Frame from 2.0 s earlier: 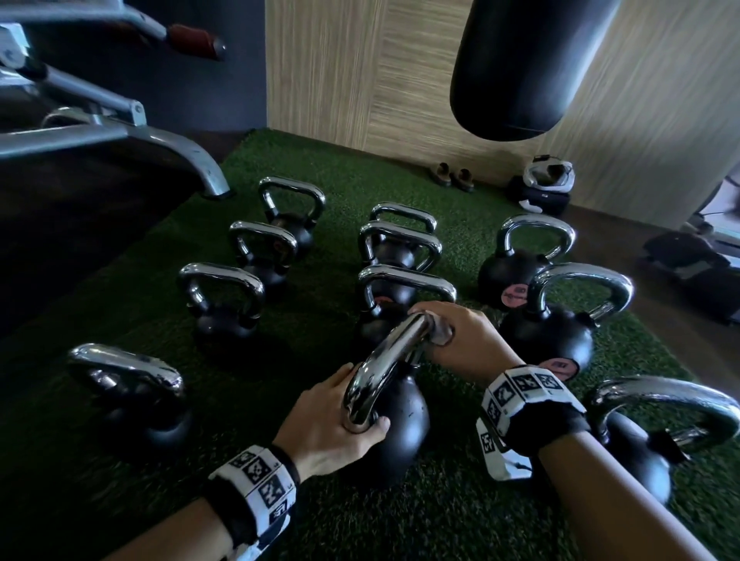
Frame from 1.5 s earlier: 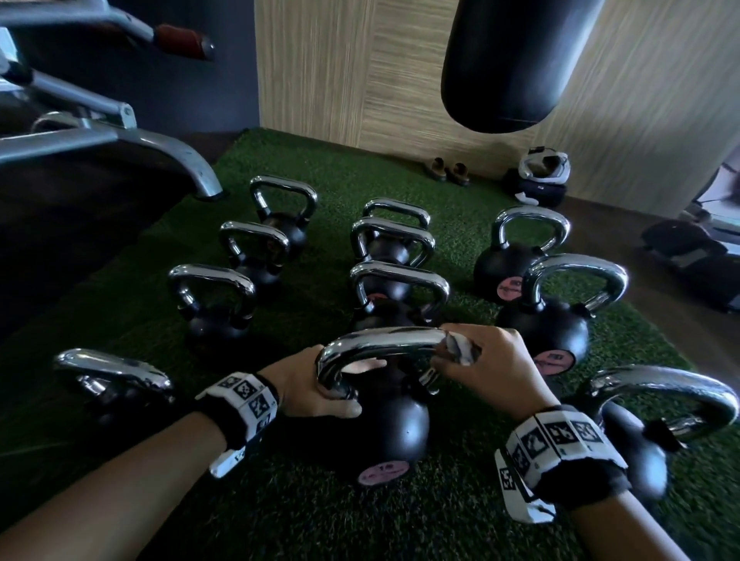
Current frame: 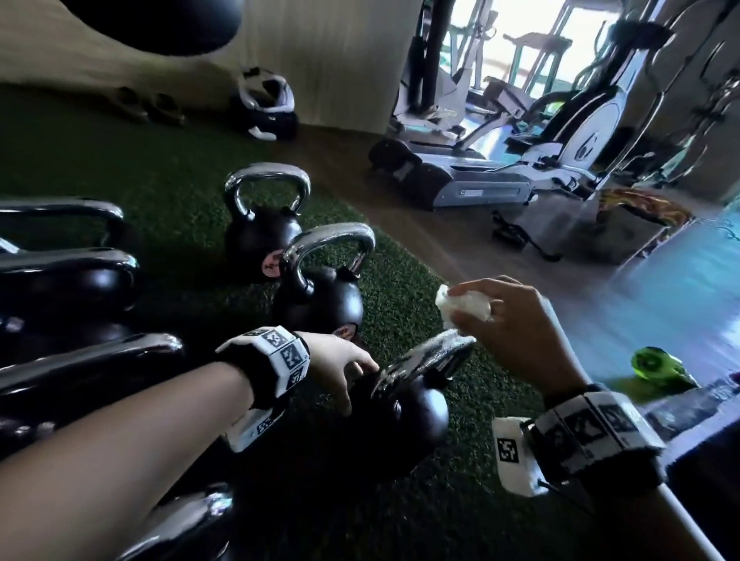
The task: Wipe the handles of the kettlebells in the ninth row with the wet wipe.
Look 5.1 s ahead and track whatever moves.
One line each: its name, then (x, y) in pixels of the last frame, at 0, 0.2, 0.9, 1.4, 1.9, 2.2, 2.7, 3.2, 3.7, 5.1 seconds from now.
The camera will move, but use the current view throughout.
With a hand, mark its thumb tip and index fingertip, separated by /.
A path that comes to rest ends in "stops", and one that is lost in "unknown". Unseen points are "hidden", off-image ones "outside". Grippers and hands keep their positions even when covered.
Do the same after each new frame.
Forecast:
white wet wipe: (462, 305) (475, 310) (464, 336) (470, 332) (457, 371) (463, 401) (464, 395) (456, 339) (419, 356) (367, 337)
black kettlebell with chrome handle: (402, 407) (402, 407) (418, 407) (416, 405) (426, 407) (425, 405) (453, 406) (420, 405) (411, 403) (410, 398)
left hand: (348, 411)/(377, 372) (350, 389)/(376, 357) (409, 454)/(394, 393) (424, 439)/(394, 395) (436, 443)/(410, 403) (423, 428)/(421, 455) (471, 408)/(474, 408) (452, 353)/(451, 344) (412, 371)/(410, 351) (377, 347)/(368, 349)
right hand: (452, 318)/(449, 293) (466, 316)/(471, 300) (470, 333)/(458, 329) (481, 333)/(470, 321) (455, 371)/(448, 357) (469, 406)/(464, 394) (460, 415)/(468, 382) (422, 373)/(433, 364) (423, 376)/(433, 371) (452, 450)/(457, 428)

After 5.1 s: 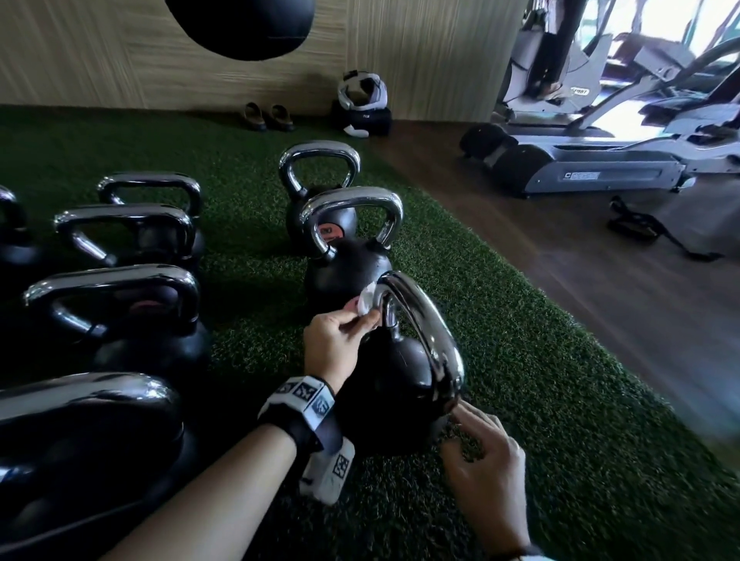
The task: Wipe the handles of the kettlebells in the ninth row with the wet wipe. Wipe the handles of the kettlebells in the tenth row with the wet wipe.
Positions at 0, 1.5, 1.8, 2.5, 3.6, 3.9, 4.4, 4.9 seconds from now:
white wet wipe: (369, 301) (418, 325) (430, 391) (379, 368) (477, 339) (442, 327) (430, 294) (431, 279)
left hand: (376, 312)/(371, 314) (430, 348)/(423, 336) (435, 418)/(435, 398) (371, 382)/(374, 366) (437, 410)/(388, 326) (406, 427)/(401, 328) (411, 428)/(401, 327) (408, 428)/(391, 328)

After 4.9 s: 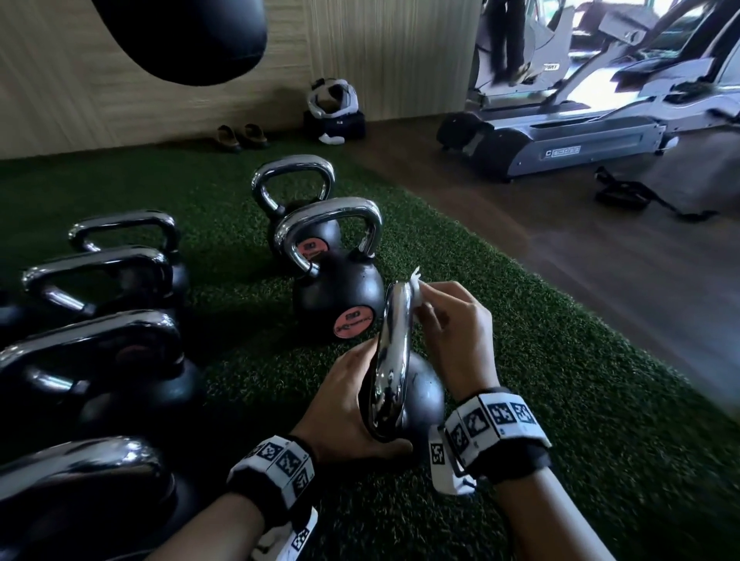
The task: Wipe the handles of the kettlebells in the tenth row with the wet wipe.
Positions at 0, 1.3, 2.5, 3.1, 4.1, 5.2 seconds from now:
white wet wipe: (416, 286) hidden (420, 318) (417, 303) (415, 288) (422, 203)
black kettlebell with chrome handle: (395, 376) (388, 380) (396, 377) (398, 373) (397, 384) (386, 363)
left hand: (413, 446)/(383, 341) (415, 450)/(393, 366) (413, 453)/(384, 348) (411, 446)/(374, 341) (400, 409)/(406, 327) (367, 292)/(342, 241)
right hand: (421, 303)/(415, 289) (407, 397)/(390, 400) (405, 334)/(405, 321) (412, 300)/(414, 316) (408, 300)/(381, 284) (426, 220)/(403, 204)

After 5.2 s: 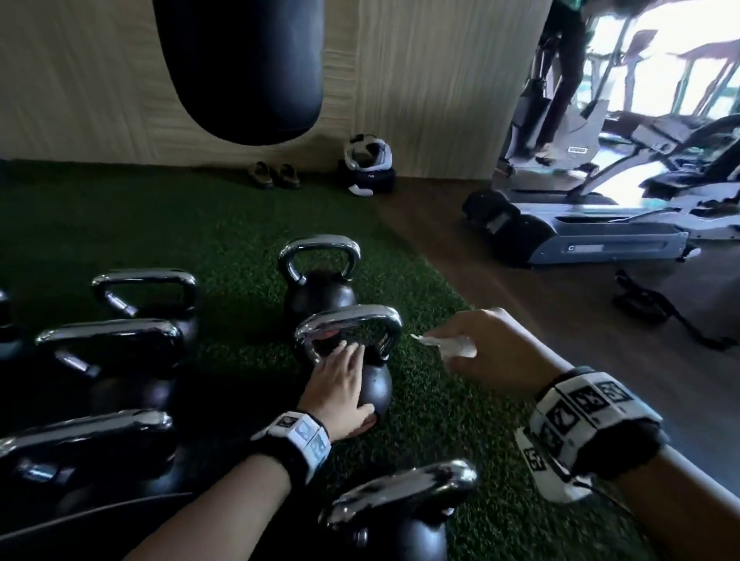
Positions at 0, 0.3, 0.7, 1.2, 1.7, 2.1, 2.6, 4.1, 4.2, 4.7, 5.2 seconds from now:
white wet wipe: (449, 345) (419, 311) (384, 303) (376, 305) (408, 318) (399, 355) (388, 332) (295, 324) (293, 325) (287, 355) (291, 339)
left hand: (375, 402)/(359, 341) (376, 414)/(360, 340) (376, 411)/(358, 337) (375, 414)/(357, 340) (376, 435)/(355, 353) (379, 428)/(356, 350) (357, 318)/(374, 335) (293, 328)/(290, 329) (292, 332)/(298, 327) (303, 367)/(311, 374) (313, 346)/(309, 358)
right hand: (451, 363)/(429, 341) (412, 331)/(404, 298) (379, 310)/(370, 291) (385, 311)/(377, 307) (402, 324)/(416, 334) (394, 350)/(398, 359) (385, 348)/(392, 337) (367, 363)/(377, 351) (367, 363)/(377, 351) (366, 357)/(375, 353) (382, 380)/(388, 368)

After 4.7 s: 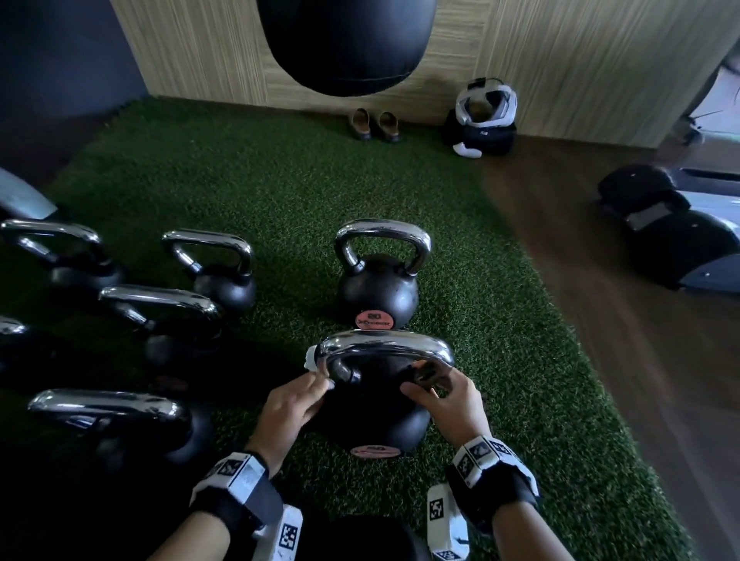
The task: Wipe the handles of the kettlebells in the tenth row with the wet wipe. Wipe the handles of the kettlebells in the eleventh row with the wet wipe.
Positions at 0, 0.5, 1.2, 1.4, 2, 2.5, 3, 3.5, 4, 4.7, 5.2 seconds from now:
white wet wipe: (313, 360) (321, 344) (360, 321) (363, 304) (373, 317) (349, 391) (370, 483) (346, 407) (355, 326) (403, 328) (402, 314)
black kettlebell with chrome handle: (379, 394) (382, 390) (371, 379) (372, 379) (373, 380) (374, 380) (370, 380) (373, 380) (371, 381) (374, 379) (376, 372)
left hand: (327, 378)/(336, 387) (341, 359)/(338, 368) (361, 340)/(348, 357) (365, 322)/(358, 343) (361, 336)/(367, 323) (355, 403)/(355, 413) (374, 480)/(368, 490) (340, 404)/(352, 390) (337, 331)/(347, 329) (388, 451)/(372, 350) (384, 424)/(375, 333)
right hand: (401, 388)/(416, 380) (415, 419)/(424, 406) (379, 356)/(386, 345) (384, 356)/(387, 344) (385, 356)/(386, 345) (387, 356)/(387, 349) (385, 355)/(386, 349) (382, 357)/(388, 347) (356, 350)/(357, 317) (393, 336)/(399, 314) (389, 316)/(392, 309)

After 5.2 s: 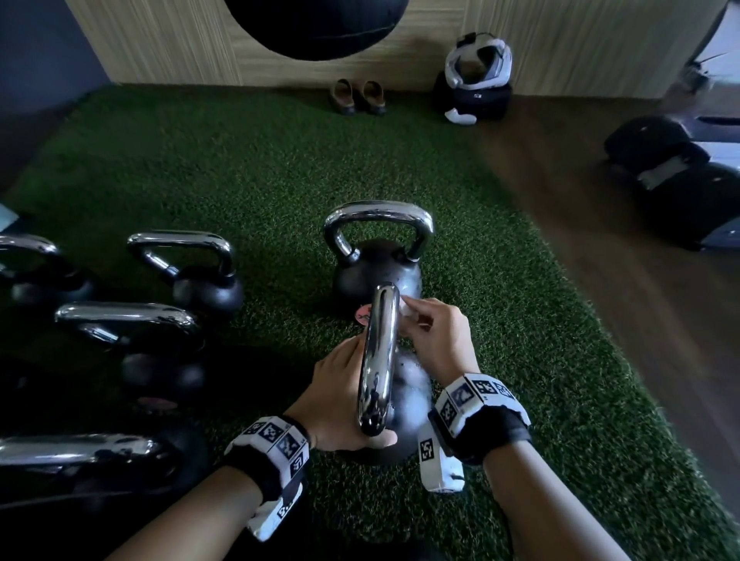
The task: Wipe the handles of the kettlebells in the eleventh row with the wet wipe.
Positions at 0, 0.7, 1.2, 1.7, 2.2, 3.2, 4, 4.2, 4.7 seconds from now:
white wet wipe: (406, 308) (399, 303) (388, 341) (380, 412) (388, 415) (406, 330) (403, 357) (403, 364) (401, 382)
left hand: (396, 436)/(377, 332) (391, 429)/(386, 340) (392, 413)/(394, 328) (382, 416)/(386, 351) (384, 445)/(380, 341) (385, 447)/(381, 339) (389, 446)/(376, 339) (386, 439)/(372, 335) (380, 453)/(379, 342)
right hand: (391, 311)/(394, 302) (420, 302)/(394, 288) (388, 345)/(389, 330) (385, 409)/(381, 403) (383, 407)/(368, 407) (398, 351)/(411, 330) (399, 321)/(396, 321) (396, 314)/(399, 325) (395, 378)/(394, 362)

